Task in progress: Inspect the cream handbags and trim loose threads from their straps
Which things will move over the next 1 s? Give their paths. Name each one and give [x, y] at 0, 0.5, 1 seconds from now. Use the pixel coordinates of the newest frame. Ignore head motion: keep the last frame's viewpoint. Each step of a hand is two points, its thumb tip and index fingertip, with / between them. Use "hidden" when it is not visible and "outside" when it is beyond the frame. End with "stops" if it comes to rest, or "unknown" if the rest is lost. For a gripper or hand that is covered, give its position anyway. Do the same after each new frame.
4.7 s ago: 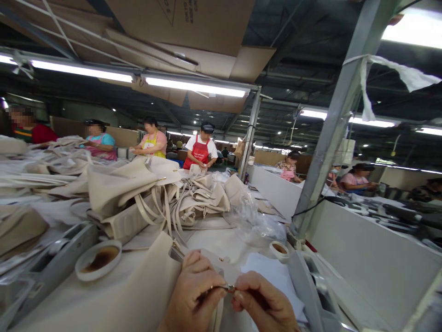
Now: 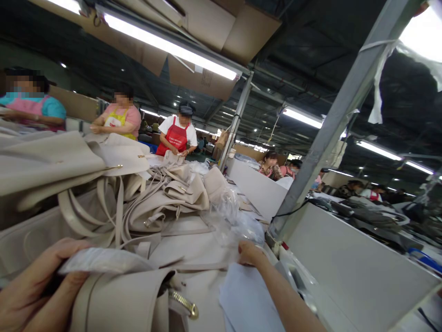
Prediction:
small cream lighter: hidden [275, 217] outside
right hand: [234, 254]/[236, 252] [270, 195]/[268, 192] outside/[115, 305]

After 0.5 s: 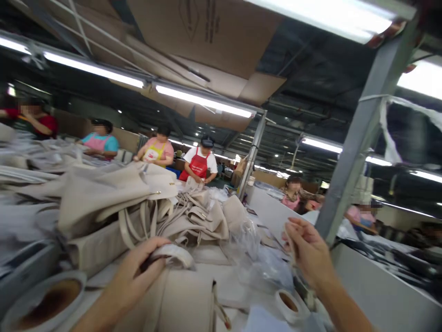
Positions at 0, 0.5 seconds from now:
cream handbag with gold clasp: [181, 300] outside
small cream lighter: [291, 247] [156, 330]
left hand: [162, 255]/[167, 251] [154, 278]/[161, 268]
right hand: [284, 225]/[285, 223] outside/[173, 287]

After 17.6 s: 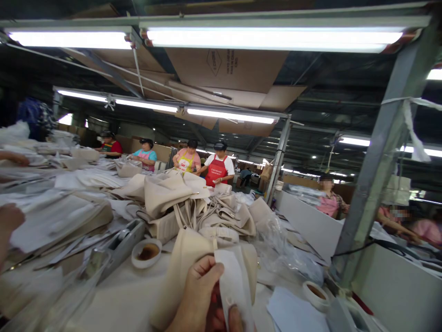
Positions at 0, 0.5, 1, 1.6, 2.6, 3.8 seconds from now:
cream handbag with gold clasp: [211, 281] [214, 275] [209, 285] [204, 272] [216, 284] [217, 276]
white tissue paper sheet: [233, 284] [220, 280] [198, 291] [203, 276] [206, 284] [202, 283]
left hand: [227, 263]/[220, 276] [212, 244]/[219, 255] [215, 260]/[209, 263] [207, 249]/[199, 258] [219, 253]/[214, 261] [214, 247]/[207, 259]

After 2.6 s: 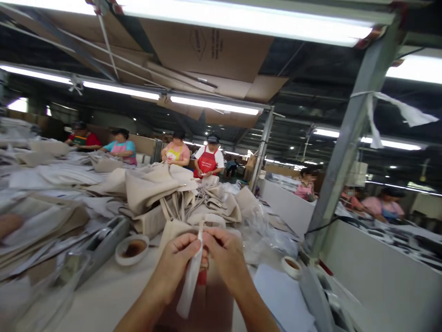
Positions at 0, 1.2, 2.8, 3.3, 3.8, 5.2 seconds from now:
cream handbag with gold clasp: [202, 275] [202, 266] [195, 261] [181, 264] [186, 256] [186, 256]
white tissue paper sheet: [191, 277] [188, 276] [191, 248] [192, 243] [193, 239] [183, 266]
left hand: [203, 244]/[199, 253] [199, 239]/[192, 252] [195, 236]/[197, 249] [194, 244]/[202, 255] [196, 242]/[195, 237] [186, 244]/[186, 247]
right hand: [202, 233]/[199, 239] [210, 226]/[198, 217] unknown

